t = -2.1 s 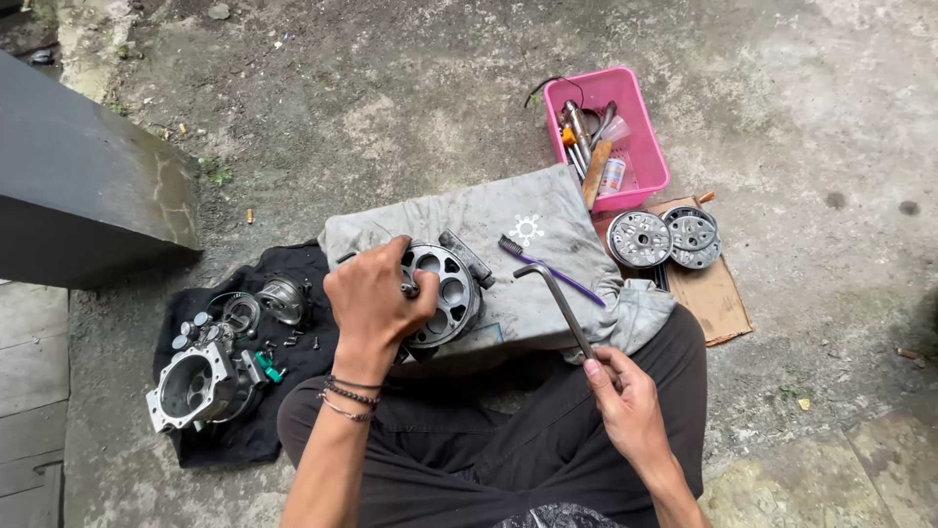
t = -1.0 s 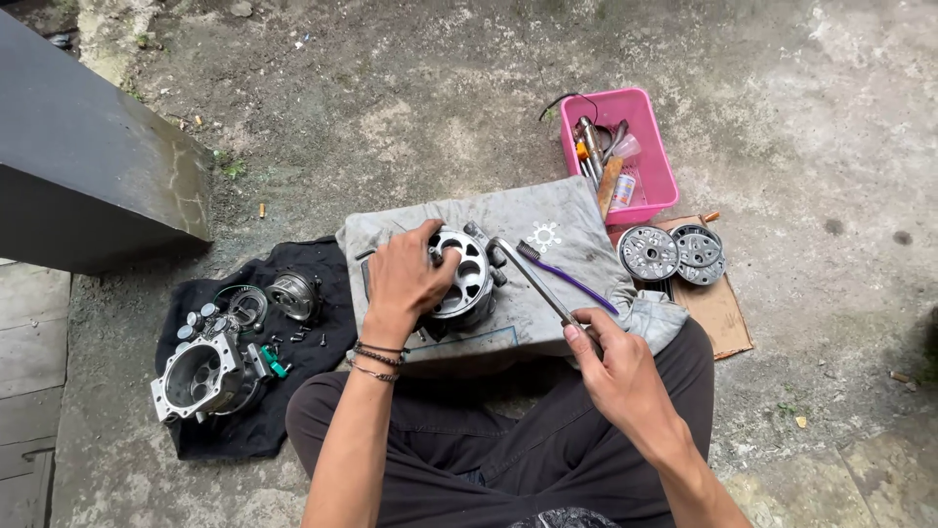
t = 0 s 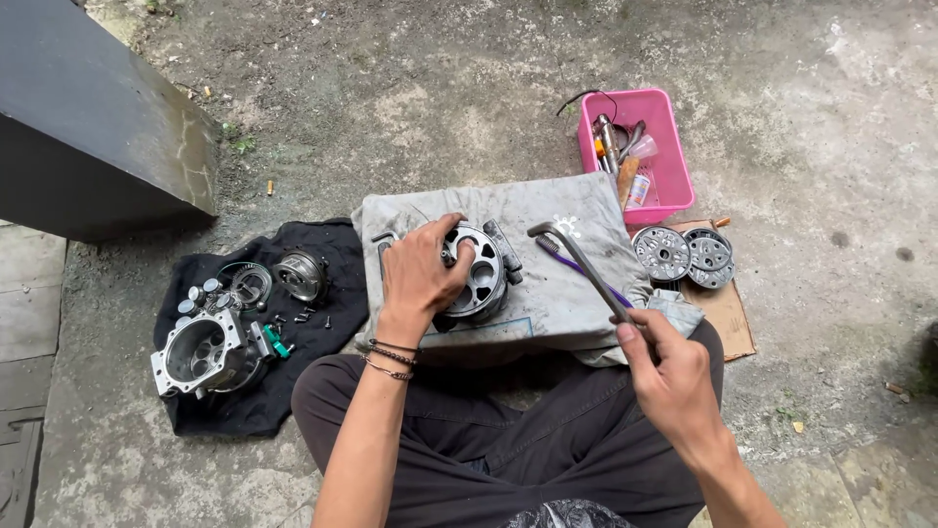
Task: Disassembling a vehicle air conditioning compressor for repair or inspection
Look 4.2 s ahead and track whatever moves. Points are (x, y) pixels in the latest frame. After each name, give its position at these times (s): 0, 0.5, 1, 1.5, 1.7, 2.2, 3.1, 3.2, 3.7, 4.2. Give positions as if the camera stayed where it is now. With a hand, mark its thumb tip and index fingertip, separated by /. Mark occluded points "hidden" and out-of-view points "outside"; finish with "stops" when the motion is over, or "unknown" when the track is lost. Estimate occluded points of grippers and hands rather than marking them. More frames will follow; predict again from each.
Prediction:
large L-shaped hex key: (594, 280) (567, 302) (564, 301) (563, 304) (571, 304) (582, 297) (582, 295) (576, 308) (574, 321) (595, 314)
left hand: (464, 243)/(454, 220) (463, 245)/(453, 222) (483, 233)/(457, 221) (520, 263)/(467, 218) (519, 254)/(468, 219) (480, 244)/(467, 216) stops
right hand: (622, 332)/(615, 319) (586, 336)/(570, 354) (586, 343)/(575, 362) (579, 343)/(570, 358) (591, 345)/(580, 361) (610, 340)/(618, 317) (613, 343)/(614, 315) (607, 356)/(609, 334) (615, 375)/(611, 340) (617, 365)/(619, 340)

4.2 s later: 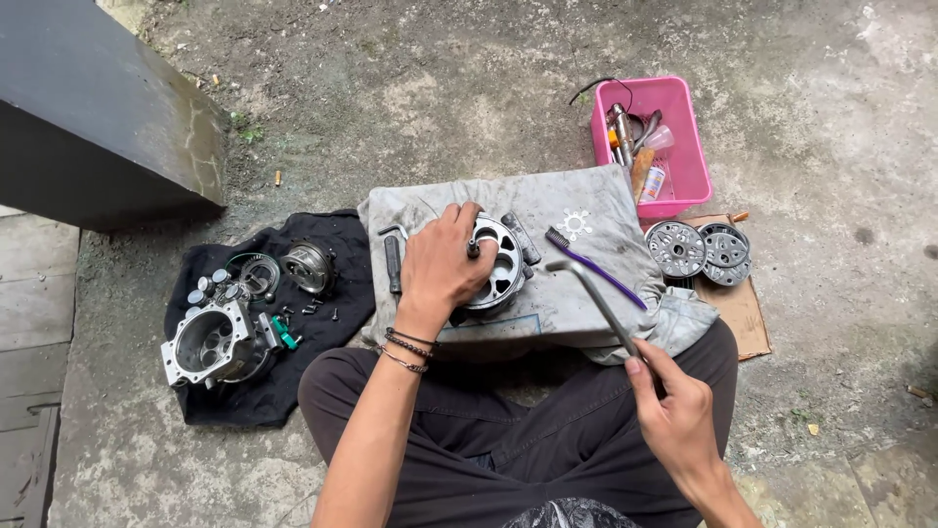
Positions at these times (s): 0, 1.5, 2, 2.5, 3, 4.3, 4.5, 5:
large L-shaped hex key: (607, 314) (621, 280) (596, 302) (622, 283) (630, 288) (577, 277) (567, 276) (564, 270)
left hand: (484, 239)/(468, 218) (485, 243)/(470, 220) (484, 243)/(472, 216) (488, 242)/(472, 216) (487, 234)/(487, 243) (460, 178)/(457, 236) (447, 177)/(450, 231) (467, 202)/(466, 257)
right hand: (629, 367)/(631, 341) (651, 348)/(639, 331) (623, 353)/(627, 317) (644, 341)/(645, 311) (646, 344)/(653, 314) (602, 326)/(591, 302) (591, 321)/(581, 297) (589, 318)/(590, 288)

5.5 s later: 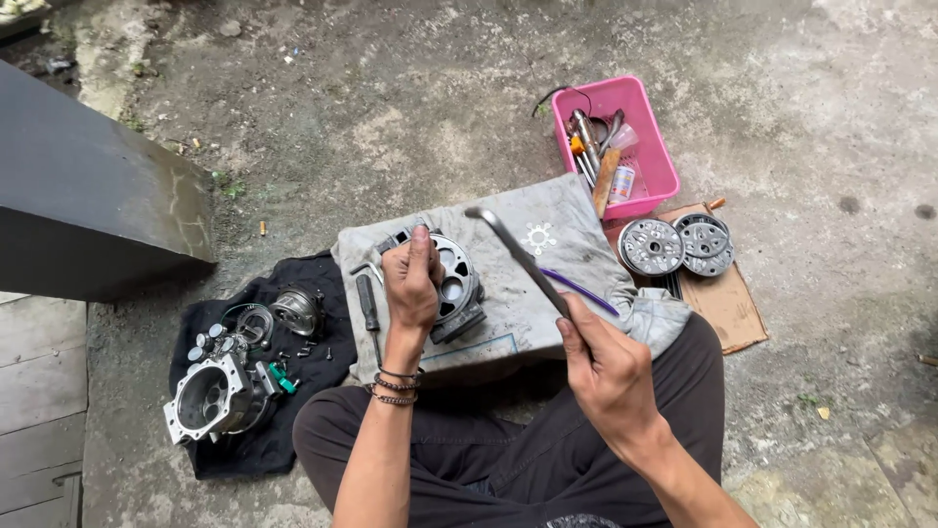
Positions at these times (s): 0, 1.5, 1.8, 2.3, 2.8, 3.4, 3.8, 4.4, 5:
metal compressor body with shaft: (443, 286) (438, 285) (440, 284) (443, 292) (438, 288) (432, 286) (428, 287) (427, 297) (447, 302)
large L-shaped hex key: (533, 273) (558, 294) (550, 299) (527, 307) (524, 305) (521, 310) (524, 307) (531, 308) (535, 304)
left hand: (420, 231)/(429, 280) (435, 228)/(437, 272) (464, 244)/(449, 220) (458, 248)/(449, 209) (426, 223)/(438, 257) (408, 217)/(385, 263) (376, 238)/(355, 269) (381, 249)/(358, 280) (471, 273)/(424, 296)
right hand: (563, 324)/(565, 289) (575, 336)/(578, 315) (567, 332)/(564, 313) (551, 333)/(548, 318) (551, 328)/(549, 319) (548, 332)/(544, 320) (549, 330)/(548, 319) (558, 333)/(558, 321) (568, 347)/(565, 331)

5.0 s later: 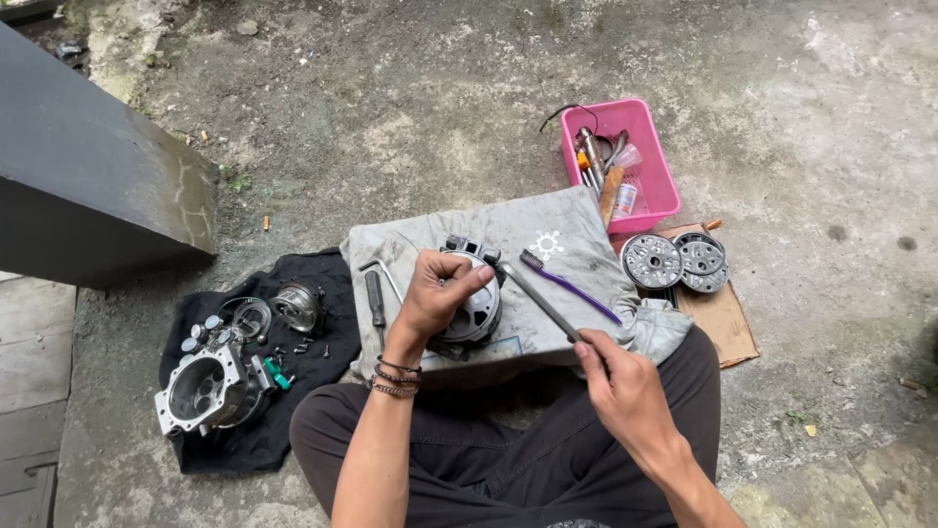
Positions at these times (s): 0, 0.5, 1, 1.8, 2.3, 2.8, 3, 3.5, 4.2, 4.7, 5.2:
metal compressor body with shaft: (463, 301) (465, 301) (467, 302) (464, 303) (434, 295) (431, 297) (434, 299) (459, 307) (462, 306) (452, 305) (452, 306)
large L-shaped hex key: (547, 308) (582, 303) (546, 315) (572, 306) (556, 323) (532, 323) (531, 319) (539, 322) (539, 324) (540, 319) (551, 326)
left hand: (489, 274)/(441, 294) (487, 274)/(439, 296) (485, 286)/(441, 305) (481, 287)/(434, 308) (368, 247)/(351, 281) (363, 249)/(348, 277) (360, 249)/(351, 284) (449, 267)/(429, 304) (466, 310)/(450, 261) (436, 318)/(418, 272) (437, 308)/(432, 286)
right hand: (578, 351)/(575, 336) (600, 357)/(593, 337) (572, 359)/(571, 342) (587, 349)/(583, 339) (577, 356)/(580, 344) (554, 348)/(556, 337) (554, 342)/(556, 335) (559, 339)/(562, 326) (559, 343)/(563, 326) (563, 341)/(564, 319) (521, 339)/(520, 317)

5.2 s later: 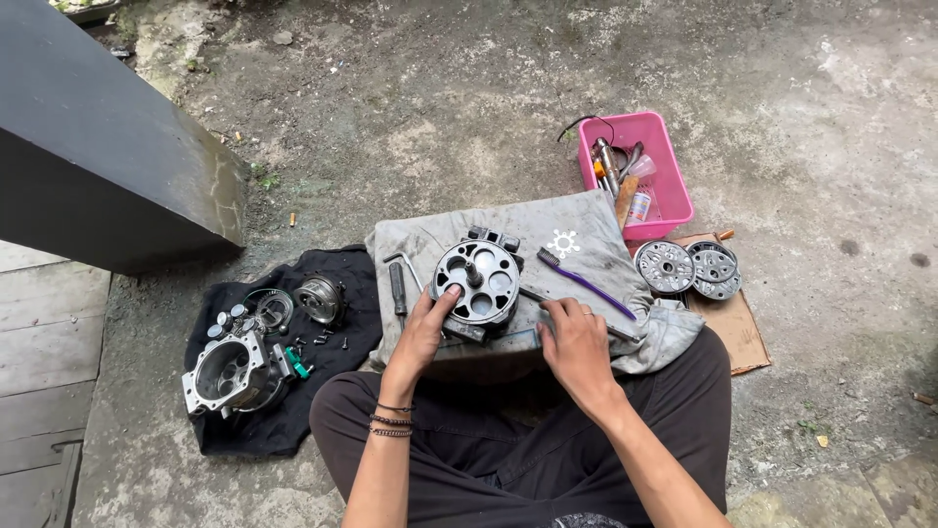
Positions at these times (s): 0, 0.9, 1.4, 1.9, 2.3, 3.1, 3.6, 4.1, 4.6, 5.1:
metal compressor body with shaft: (478, 286) (478, 281) (476, 269) (469, 266) (465, 262) (470, 265) (469, 265) (462, 264) (462, 262) (457, 248)
purple toothbrush: (588, 285) (588, 285) (583, 282) (563, 310) (523, 318) (515, 322) (581, 287) (586, 278) stops
left hand: (465, 285)/(458, 269) (460, 279)/(449, 307) (457, 260)/(439, 286) (446, 253)/(425, 273) (437, 251)/(425, 269) (441, 257)/(433, 276) (439, 254)/(433, 272) (429, 255)/(429, 265) (433, 243)/(431, 264) (421, 228)/(424, 258)
right hand: (539, 327)/(539, 306) (560, 306)/(568, 303) (584, 300)/(592, 287) (580, 323)/(578, 316) (553, 331)/(545, 326) (541, 336)/(533, 335) (595, 300)/(596, 297) (494, 307)/(503, 273) (481, 328)/(480, 227) (481, 288)/(449, 207)

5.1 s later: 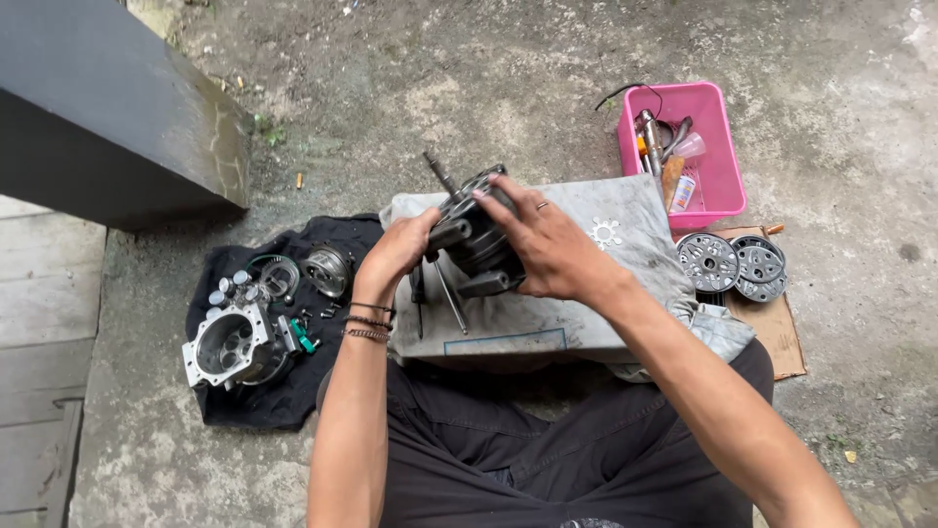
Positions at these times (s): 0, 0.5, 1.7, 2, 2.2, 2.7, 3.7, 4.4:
metal compressor body with shaft: (481, 235) (494, 237) (530, 298) (534, 299) (534, 299) (532, 299) (536, 304) (524, 265)
left hand: (440, 208)/(442, 240) (501, 318)/(445, 204) (514, 353)/(542, 271) (520, 354)/(542, 276) (522, 355)/(535, 272) (532, 362)/(510, 256) (538, 353)/(510, 259) (496, 300)/(508, 254)
right hand: (507, 283)/(477, 192) (525, 274)/(502, 186) (547, 349)/(566, 243) (548, 353)/(571, 243) (547, 352)/(570, 245) (545, 344)/(570, 245) (549, 348)/(573, 250) (547, 300)/(560, 233)

